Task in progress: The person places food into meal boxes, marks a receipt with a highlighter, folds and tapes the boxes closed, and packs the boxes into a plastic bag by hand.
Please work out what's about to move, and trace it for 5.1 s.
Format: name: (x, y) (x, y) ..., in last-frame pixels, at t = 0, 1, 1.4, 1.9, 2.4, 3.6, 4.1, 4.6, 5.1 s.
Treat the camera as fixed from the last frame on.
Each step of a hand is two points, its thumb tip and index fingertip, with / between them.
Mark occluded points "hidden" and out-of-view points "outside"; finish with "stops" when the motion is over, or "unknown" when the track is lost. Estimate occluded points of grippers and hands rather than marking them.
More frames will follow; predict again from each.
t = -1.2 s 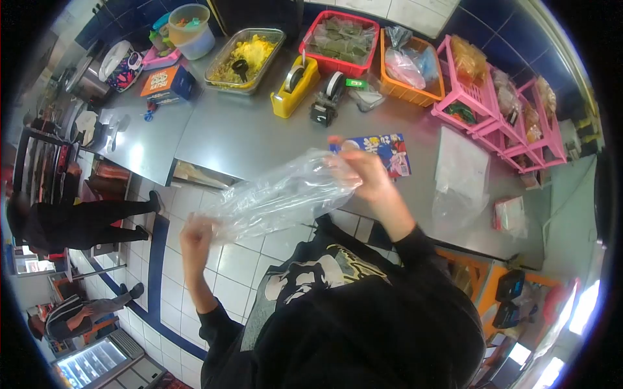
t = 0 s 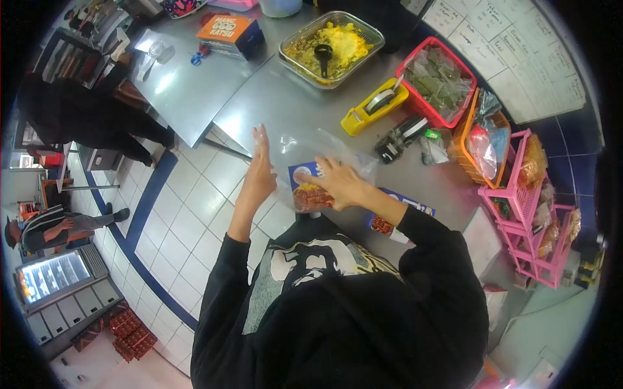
large clear plastic carrier bag: (321, 165) (332, 174) (326, 172) (332, 171) (340, 169) (353, 189) (347, 194) stops
blue printed meal box: (319, 184) (327, 168) (322, 167) hidden hidden hidden hidden hidden hidden
blue meal box with receipt: (401, 217) (401, 217) (399, 217) (315, 209) (327, 172) (345, 189) stops
left hand: (275, 174)/(260, 126) (287, 203)/(277, 137) (292, 193)/(266, 127) (299, 199)/(266, 131) (293, 203)/(263, 136) (283, 152)/(311, 127) (428, 116)/(448, 88) (485, 149)/(490, 148) (477, 143)/(487, 145)
right hand: (336, 203)/(297, 176) (361, 177)/(334, 153) (396, 243)/(388, 196) (334, 234)/(314, 156) (346, 192)/(292, 171) (422, 263)/(418, 252) (504, 168)/(508, 163) (533, 189)/(536, 186) (484, 161)/(485, 158)

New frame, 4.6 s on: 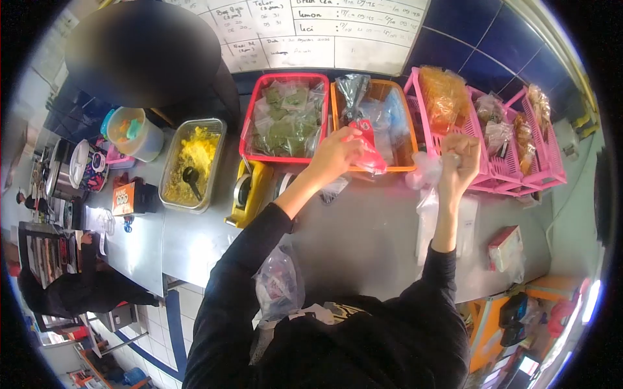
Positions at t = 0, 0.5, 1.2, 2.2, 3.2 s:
small clear plastic bag: hidden hidden (409, 172) (195, 306) (222, 291)
red-labelled pack of plastic bags: (367, 148) (361, 143) (373, 140) (251, 275) (251, 275)
left hand: (358, 156)/(360, 151) (347, 156)/(360, 146) (360, 159)/(364, 142) (200, 320)/(200, 318) (194, 323)/(188, 315)
right hand: (439, 152)/(439, 147) (370, 164)/(369, 160) (465, 151)/(460, 149) (219, 308)/(202, 310) (230, 286)/(227, 283)

